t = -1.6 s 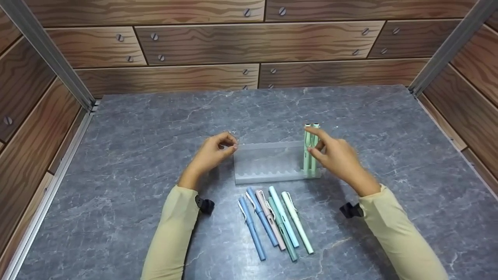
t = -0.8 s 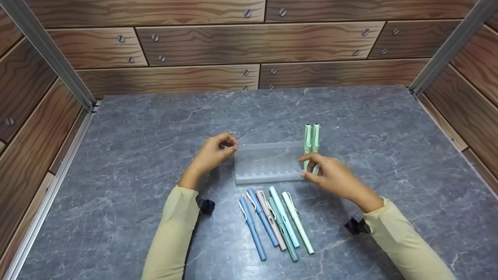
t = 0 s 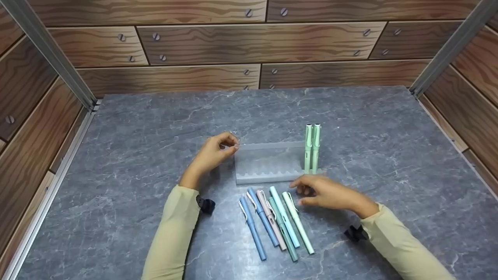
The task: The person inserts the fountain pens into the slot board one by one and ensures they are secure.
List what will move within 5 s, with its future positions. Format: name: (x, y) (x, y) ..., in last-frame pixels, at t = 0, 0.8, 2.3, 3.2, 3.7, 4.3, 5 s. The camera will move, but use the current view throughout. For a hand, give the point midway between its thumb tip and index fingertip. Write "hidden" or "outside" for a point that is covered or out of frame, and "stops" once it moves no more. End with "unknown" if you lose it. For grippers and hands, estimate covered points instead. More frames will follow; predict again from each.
light green fountain pen: (299, 222) (299, 222) (298, 224) (297, 224) (299, 224) (302, 221) (305, 214)
right hand: (300, 197) (295, 201) (289, 204) (288, 204) (288, 204) (293, 200) (296, 194)

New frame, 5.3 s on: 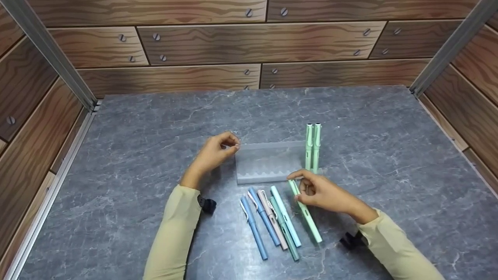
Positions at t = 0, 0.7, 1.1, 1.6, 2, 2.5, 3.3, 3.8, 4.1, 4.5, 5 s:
light green fountain pen: (306, 211) (305, 204) (304, 201) (304, 186) (305, 178) (305, 165) (305, 153) (304, 148) stops
right hand: (297, 191) (299, 185) (298, 180) (302, 167) (303, 158) (307, 147) (309, 137) (311, 133) (311, 132) (308, 133) (307, 134)

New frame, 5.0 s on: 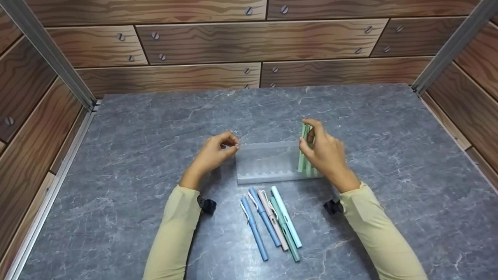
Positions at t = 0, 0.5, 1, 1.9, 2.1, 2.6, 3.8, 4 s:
right hand: (308, 134) (306, 137) (305, 140) (305, 139) (305, 140) (305, 140) (300, 152) (298, 158)

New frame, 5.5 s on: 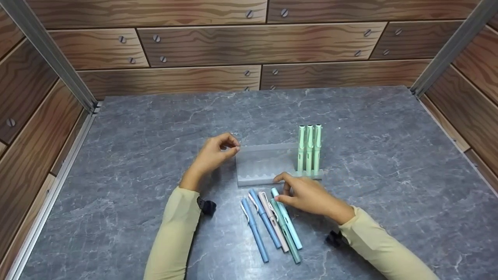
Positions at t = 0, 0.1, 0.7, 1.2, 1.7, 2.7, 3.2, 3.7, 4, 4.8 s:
light blue fountain pen: (286, 218) (286, 218) (287, 219) (287, 219) (289, 219) (295, 214) (297, 213) (298, 206) (299, 200) (299, 186)
right hand: (280, 193) (280, 194) (280, 197) (280, 198) (281, 197) (286, 194) (290, 191) (297, 186) (299, 180) (304, 169)

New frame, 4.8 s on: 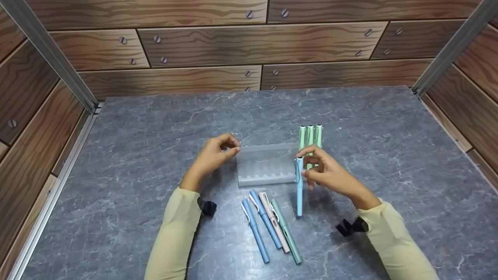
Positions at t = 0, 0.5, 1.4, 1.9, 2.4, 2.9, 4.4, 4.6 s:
light blue fountain pen: (300, 187) (298, 182) (300, 165) (301, 159) (301, 154) (299, 156) stops
right hand: (305, 170) (306, 165) (309, 152) (311, 145) (313, 143) (309, 145) (300, 150) (300, 150)

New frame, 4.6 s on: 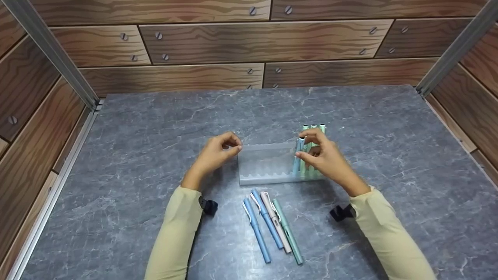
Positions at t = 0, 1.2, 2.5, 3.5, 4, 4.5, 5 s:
right hand: (302, 149) (301, 146) (301, 144) (300, 141) stops

